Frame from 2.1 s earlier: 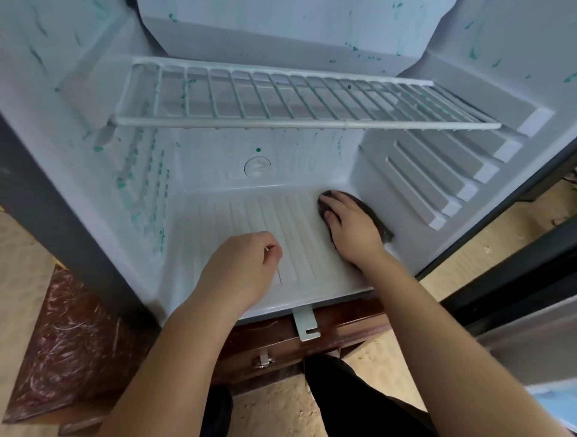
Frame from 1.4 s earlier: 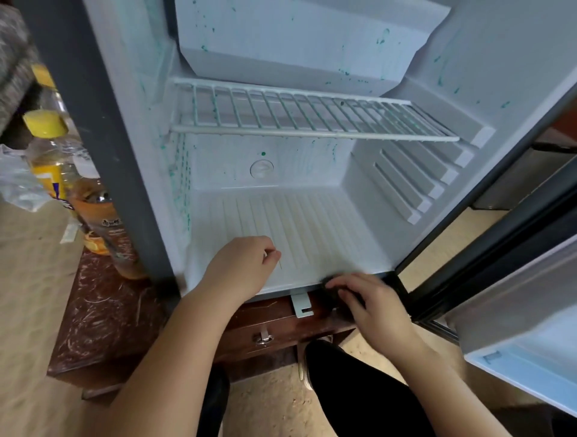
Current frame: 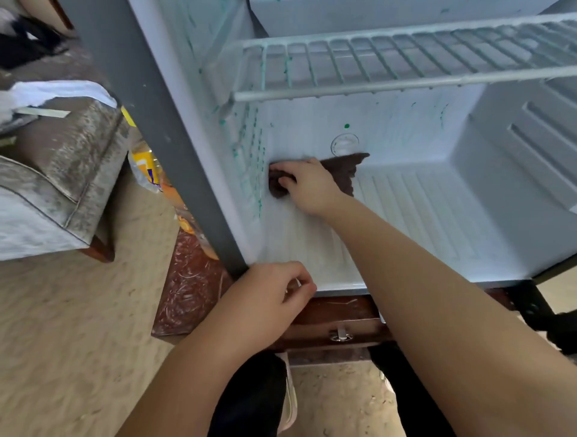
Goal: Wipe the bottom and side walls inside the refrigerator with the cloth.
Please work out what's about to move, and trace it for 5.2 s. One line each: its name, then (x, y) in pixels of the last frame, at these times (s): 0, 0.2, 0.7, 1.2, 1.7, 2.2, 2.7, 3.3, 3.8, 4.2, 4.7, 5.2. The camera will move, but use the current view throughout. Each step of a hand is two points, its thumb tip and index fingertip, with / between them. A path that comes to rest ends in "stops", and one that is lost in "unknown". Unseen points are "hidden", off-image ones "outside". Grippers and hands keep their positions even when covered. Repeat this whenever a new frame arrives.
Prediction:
dark brown cloth: (317, 176) (317, 180) (323, 258) (320, 239) (329, 375) (411, 238) (398, 240) (465, 99) (419, 152) (414, 128) (410, 115) (388, 159)
left hand: (316, 279)/(318, 286) (300, 288)/(303, 294) (231, 280)/(230, 282) (222, 258)/(224, 259) (248, 292)/(255, 309) (358, 248)/(365, 247) (350, 202)/(351, 199) (345, 205)/(346, 192) (345, 205)/(348, 196) (342, 204)/(347, 197) (343, 201)/(347, 195) (347, 198)/(349, 189)
right hand: (282, 177)/(270, 163) (283, 187)/(271, 177) (306, 245)/(299, 212) (281, 250)/(271, 228) (334, 333)/(311, 309) (428, 228)/(419, 205) (387, 208)/(396, 212) (466, 130)/(479, 104) (435, 160)/(431, 142) (421, 129)/(424, 116) (418, 107)/(424, 92) (379, 154)/(399, 153)

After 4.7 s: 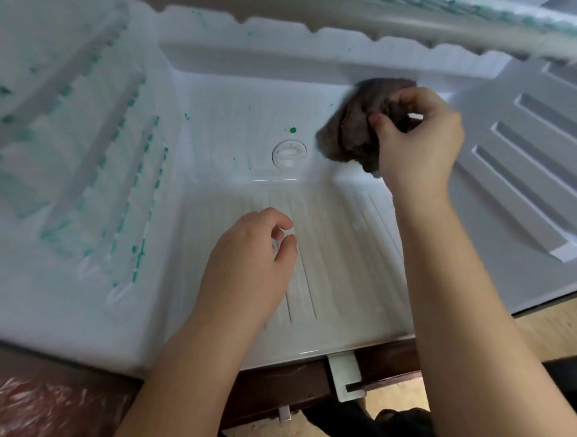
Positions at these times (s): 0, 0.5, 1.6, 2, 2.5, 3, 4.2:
dark brown cloth: (368, 124) (340, 175) (317, 235) outside (398, 394) (360, 290) (301, 328)
left hand: (288, 229)/(292, 221) (294, 226)/(296, 214) (277, 224)/(277, 211) (281, 246)/(280, 234) (276, 253)/(274, 243) (275, 257)/(274, 249) (252, 243)/(257, 234)
right hand: (378, 115)/(384, 99) (330, 169)/(351, 169) (334, 239)/(316, 222) (409, 424)/(355, 382) outside/(353, 399) (345, 321)/(341, 277) (305, 351)/(294, 325)

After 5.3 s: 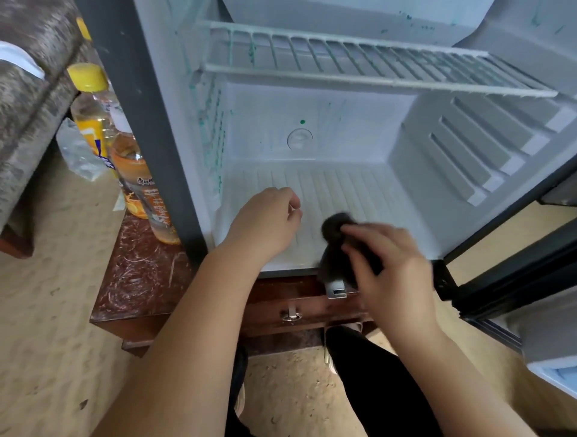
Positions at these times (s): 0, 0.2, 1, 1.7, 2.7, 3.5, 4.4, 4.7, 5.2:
dark brown cloth: (344, 252) (336, 207) (358, 112) (323, 146) (298, 140) (285, 101) (267, 123) (263, 148) (260, 119)
left hand: (297, 204)/(298, 201) (302, 202)/(303, 199) (290, 183)/(290, 171) (294, 182)/(294, 172) (280, 185)/(281, 176) (268, 188)/(267, 181) (260, 217)/(260, 205) (260, 189)/(259, 181) (264, 188)/(264, 179)
right hand: (349, 247)/(347, 226) (334, 218)/(337, 193) (355, 118)/(357, 99) (328, 150)/(316, 136) (298, 146)/(289, 131) (290, 105)/(281, 85) (245, 143)/(233, 133) (253, 169)/(241, 166) (252, 127)/(238, 114)

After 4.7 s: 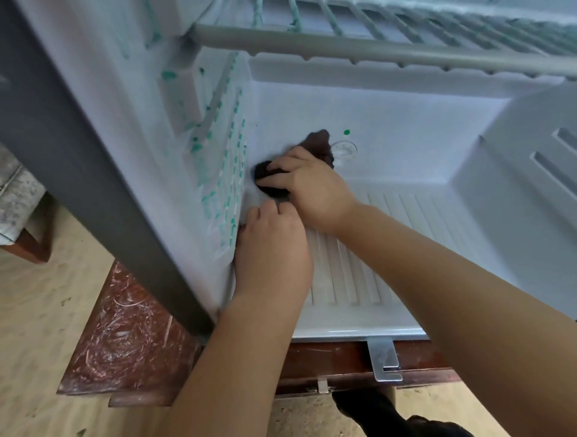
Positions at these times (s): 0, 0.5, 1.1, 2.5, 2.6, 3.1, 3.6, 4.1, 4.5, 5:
dark brown cloth: (293, 164) (292, 128) (288, 117) (366, 185) (420, 189) (489, 258) (494, 289) (354, 184) (323, 199) outside
left hand: (288, 220)/(287, 208) (293, 219)/(293, 206) (283, 216)/(286, 205) (279, 231)/(279, 228) (279, 231)/(280, 227) (294, 252)/(301, 234) (319, 285)/(320, 253) (309, 268)/(313, 247) (311, 278)/(318, 251) (299, 382)/(317, 376)
right hand: (280, 191)/(264, 185) (281, 138)/(265, 122) (286, 138)/(264, 115) (351, 193)/(334, 176) (412, 196)/(400, 185) (486, 273)/(481, 260) (521, 284)/(496, 235) (337, 177)/(325, 173) (303, 203)/(287, 199) (317, 434)/(297, 396)

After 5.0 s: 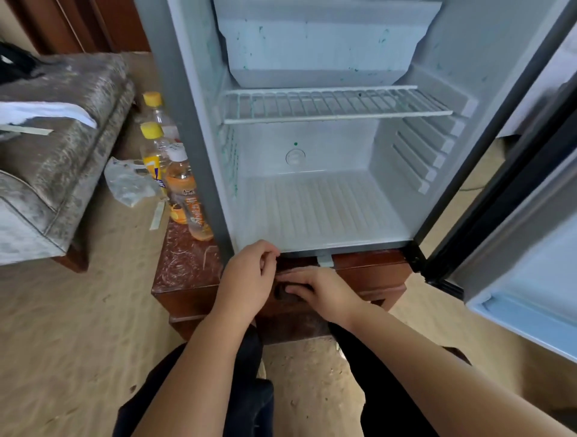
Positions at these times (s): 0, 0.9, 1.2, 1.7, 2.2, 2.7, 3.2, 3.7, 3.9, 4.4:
dark brown cloth: (290, 292) (345, 289) (335, 266) (306, 261) (353, 200) (338, 186) (338, 178) (341, 135) (358, 128) (340, 135)
left hand: (271, 250)/(280, 251) (322, 284)/(323, 261) (324, 278)/(320, 261) (311, 241)/(315, 238) (303, 195)/(299, 189) (299, 189)/(300, 183) (288, 187)/(288, 180) (286, 183)/(286, 175) (294, 184)/(294, 176) (293, 182)/(295, 175)
right hand: (286, 288)/(276, 276) (335, 226)/(323, 225) (353, 209)/(341, 207) (316, 268)/(317, 247) (361, 187)/(366, 186) (326, 190)/(330, 172) (341, 158)/(338, 157) (354, 122)/(359, 125) (363, 117)/(365, 114) (342, 120)/(352, 118)

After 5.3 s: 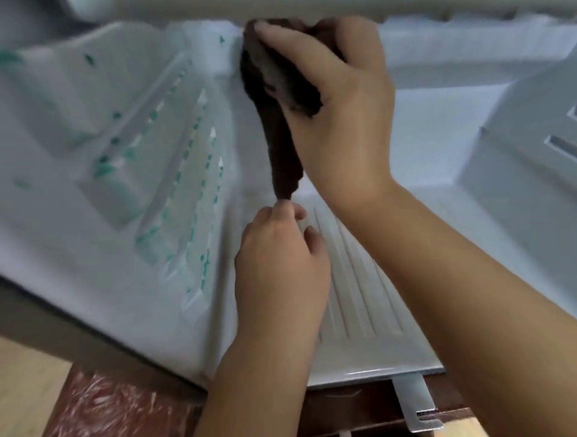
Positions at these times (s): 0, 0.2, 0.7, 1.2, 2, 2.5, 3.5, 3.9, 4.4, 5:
dark brown cloth: (281, 90) (300, 84) (244, 94) (285, 159) (247, 157) (247, 134) (366, 177) (453, 128) (419, 180) (251, 141)
left hand: (305, 219)/(303, 201) (301, 219)/(296, 201) (315, 226)/(314, 228) (313, 229)/(311, 217) (297, 237)/(299, 226) (296, 228)/(294, 218) (301, 235)/(299, 225) (305, 234)/(307, 226) (304, 234)/(305, 229) (278, 243)/(281, 239)
right hand: (283, 58)/(285, 17) (301, 55)/(297, 8) (235, 79)/(219, 48) (278, 121)/(276, 114) (248, 128)/(245, 119) (247, 107)/(240, 94) (414, 164)/(398, 140) (430, 135)/(424, 121) (415, 193)/(437, 155) (252, 165)/(242, 132)

